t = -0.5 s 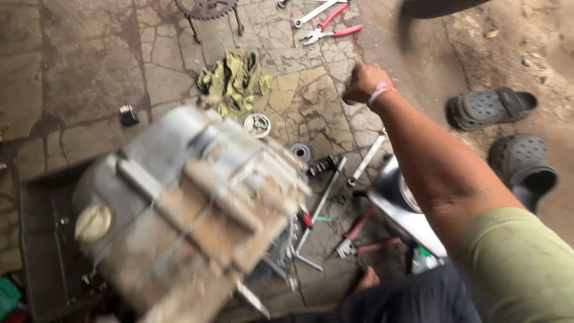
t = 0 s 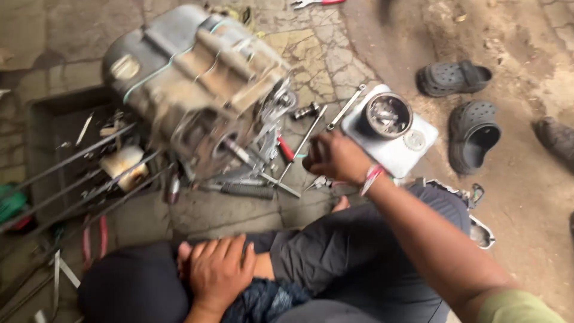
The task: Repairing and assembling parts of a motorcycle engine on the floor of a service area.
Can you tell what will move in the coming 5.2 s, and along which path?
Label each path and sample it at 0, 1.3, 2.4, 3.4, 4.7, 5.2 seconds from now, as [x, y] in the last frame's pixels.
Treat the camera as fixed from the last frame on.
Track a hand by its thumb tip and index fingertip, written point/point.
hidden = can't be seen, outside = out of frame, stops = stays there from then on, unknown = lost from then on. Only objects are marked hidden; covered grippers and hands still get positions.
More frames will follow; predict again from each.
small round grease tub: [312, 164] [289, 195] [292, 173] stops
round pinkish grease tub lid: [313, 156] [293, 180] [393, 161] [388, 147] stops
left hand: [250, 246]/[241, 236] [270, 182]/[298, 181] [267, 184]/[279, 188] [296, 202]/[293, 201] [294, 201]/[292, 203] [304, 228]/[294, 209]
right hand: [313, 168]/[314, 134] [293, 197]/[298, 175] [403, 155]/[400, 159] [441, 255]/[441, 258] [467, 236]/[459, 238] [466, 182]/[468, 187]

